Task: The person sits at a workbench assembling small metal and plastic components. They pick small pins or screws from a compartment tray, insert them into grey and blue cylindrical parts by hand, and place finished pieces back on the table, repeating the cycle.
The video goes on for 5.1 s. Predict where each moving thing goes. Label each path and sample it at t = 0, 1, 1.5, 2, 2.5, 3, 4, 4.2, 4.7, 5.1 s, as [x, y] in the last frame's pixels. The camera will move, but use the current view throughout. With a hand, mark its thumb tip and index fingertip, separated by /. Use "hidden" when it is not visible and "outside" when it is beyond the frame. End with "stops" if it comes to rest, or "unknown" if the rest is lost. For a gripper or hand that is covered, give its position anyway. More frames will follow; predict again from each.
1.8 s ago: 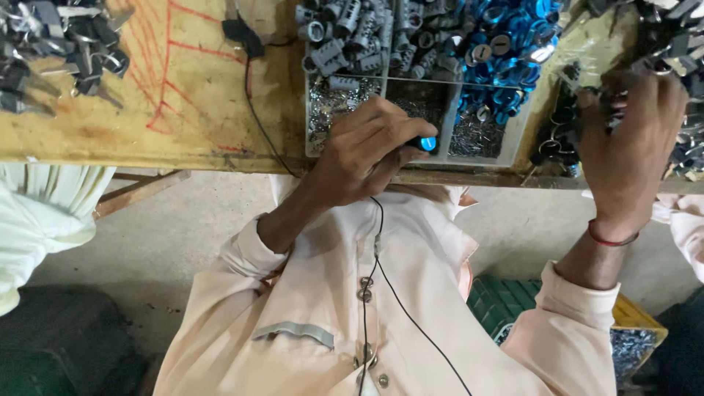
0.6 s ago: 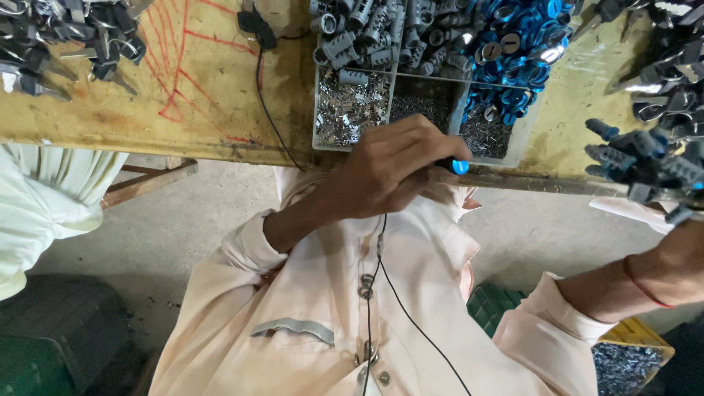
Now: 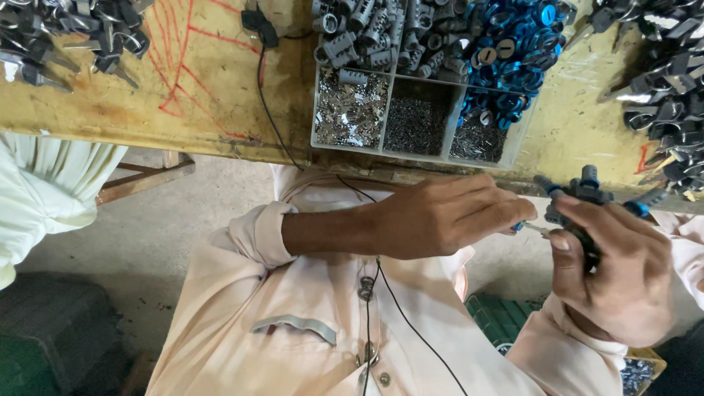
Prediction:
bunch of keys with lock cylinders: [591, 204] [592, 122] stops
left hand: [499, 228]/[532, 206] [367, 139]/[374, 116] [344, 137]/[335, 128] [343, 135]/[332, 125] [386, 159]/[391, 145] [406, 173]/[416, 158] [421, 156]/[422, 150] [421, 154]/[421, 147] [420, 154]/[421, 147] [427, 156]/[435, 150]
right hand: [556, 228]/[590, 203] [673, 153]/[681, 127] [403, 141]/[410, 133] [405, 146]/[413, 136] [410, 179]/[414, 170] [426, 178]/[426, 172] [491, 153]/[503, 150] [492, 151]/[504, 148] [519, 144]/[525, 140] [445, 164]/[457, 160]

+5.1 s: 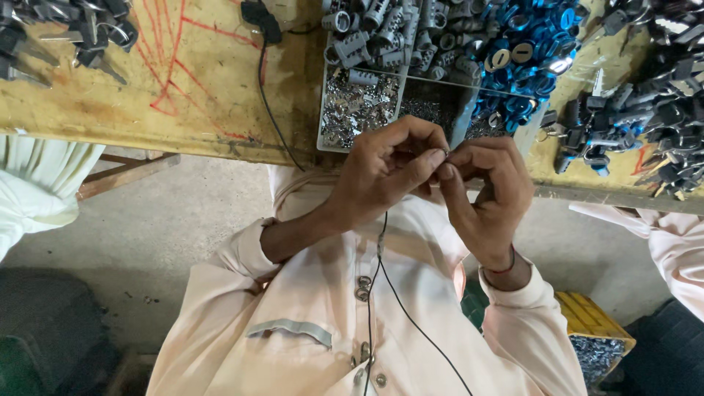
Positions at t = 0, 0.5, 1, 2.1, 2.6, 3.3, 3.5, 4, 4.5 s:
grey lock cylinder: hidden hidden hidden [444, 151] [433, 163] [428, 165] hidden hidden hidden
left hand: [433, 159]/[441, 152] [429, 173]/[436, 164] [420, 192]/[426, 187] [421, 159]/[422, 157] [419, 164]/[408, 162] [425, 177]/[428, 150] [417, 150]/[422, 136] [418, 151]/[424, 140] [416, 157]/[418, 146]
right hand: [450, 167]/[462, 162] [445, 177]/[452, 173] [429, 190]/[446, 178] [453, 157]/[447, 129] [444, 153]/[440, 144] [426, 174]/[437, 146] [552, 120]/[576, 91] [526, 21]/[519, 12] [627, 75]/[644, 43]

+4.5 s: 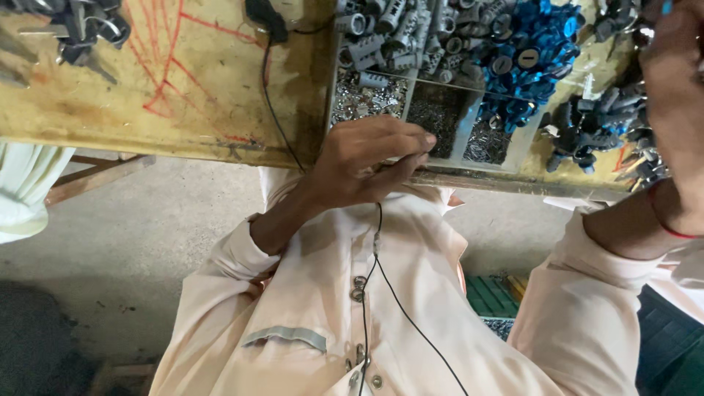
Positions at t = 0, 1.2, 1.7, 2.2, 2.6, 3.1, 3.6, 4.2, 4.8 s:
right hand: [617, 79]/[634, 49] [557, 89]/[565, 74] [490, 33]/[497, 6] [510, 29]/[520, 7] [595, 123]/[594, 100] [507, 67]/[502, 56] [516, 69]/[510, 59] [545, 62]/[543, 51] [539, 50]/[538, 43]

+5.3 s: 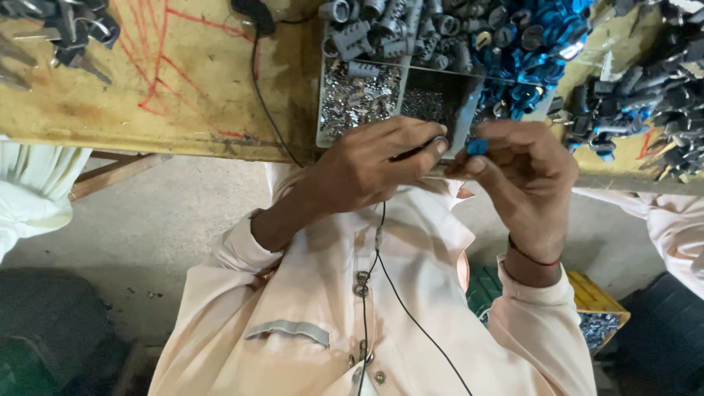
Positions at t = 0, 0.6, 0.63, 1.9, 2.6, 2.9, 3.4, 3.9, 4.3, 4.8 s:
grey lock cylinder: [424, 148] [439, 169] [438, 170] [428, 142] [431, 141] [434, 141] [436, 143] [436, 144] [433, 146] [412, 149]
blue lock cap: [476, 146] [448, 167] [445, 169] [439, 143] [443, 143] [446, 143] [448, 144] [448, 146] [445, 146] [423, 152]
left hand: [423, 168]/[437, 149] [434, 188]/[438, 175] [438, 191]/[440, 176] [426, 148]/[444, 126] [430, 150]/[447, 129] [434, 152]/[449, 129] [439, 154]/[454, 129] [438, 156]/[455, 131] [434, 154]/[449, 132] [405, 154]/[428, 135]
right hand: [469, 158]/[481, 133] [455, 170]/[459, 156] [454, 171]/[460, 155] [602, 137]/[624, 127] [648, 139]/[646, 124] [660, 132]/[650, 120] [659, 127]/[646, 115] [678, 126]/[649, 128] [689, 151]/[663, 147] [599, 133]/[610, 112]

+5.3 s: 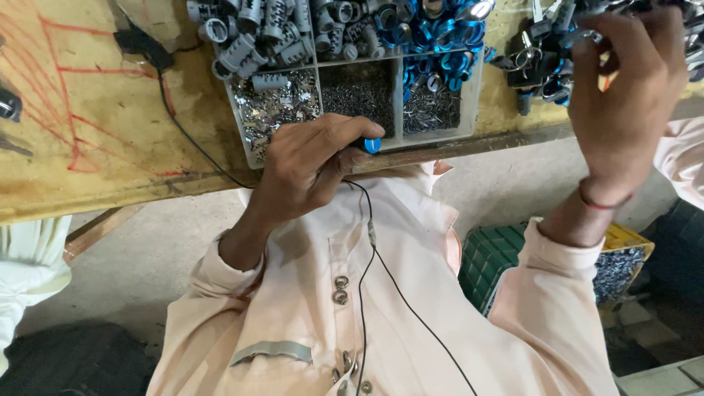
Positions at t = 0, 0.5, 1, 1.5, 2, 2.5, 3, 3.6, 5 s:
bunch of keys with lock cylinders: [549, 61] [579, 33] [565, 175] [526, 178] [516, 169] [520, 155] [511, 67] stops
grey lock cylinder: [360, 143] [381, 129] [454, 179] [467, 186] hidden hidden hidden hidden hidden
blue lock cap: [372, 144] [393, 128] [464, 176] [469, 188] hidden hidden hidden hidden hidden
left hand: [360, 148]/[370, 127] [385, 138]/[393, 116] [459, 182]/[481, 159] [449, 192]/[474, 165] [449, 210]/[463, 194] [469, 191]/[465, 139] [311, 136]/[304, 123] [314, 131]/[305, 128] [358, 138]/[361, 117]
right hand: [588, 66]/[590, 46] [577, 80]/[602, 56] [550, 176]/[561, 152] [510, 177]/[522, 151] [488, 199]/[457, 169] [581, 135]/[597, 100] [489, 137]/[498, 72] [380, 121]/[386, 109] [397, 124]/[395, 129]

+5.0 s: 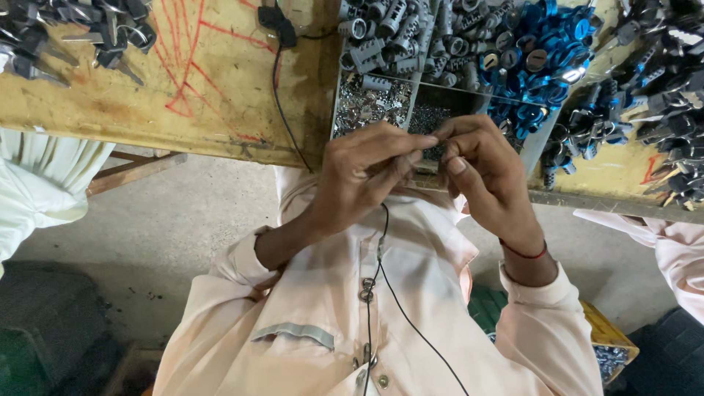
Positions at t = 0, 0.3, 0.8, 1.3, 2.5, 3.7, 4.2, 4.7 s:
left hand: [416, 156]/[427, 138] [429, 162]/[437, 151] [429, 168]/[437, 155] [426, 159]/[432, 146] [442, 180]/[444, 171] [438, 199]/[442, 189] [420, 165]/[428, 164] [428, 171]/[435, 167]
right hand: [453, 154]/[449, 158] [452, 160]/[442, 160] [447, 163]/[445, 157] [444, 160]/[446, 150] [463, 188]/[468, 181] [450, 193]/[460, 193] [523, 71]/[518, 47] [528, 28]/[536, 4]

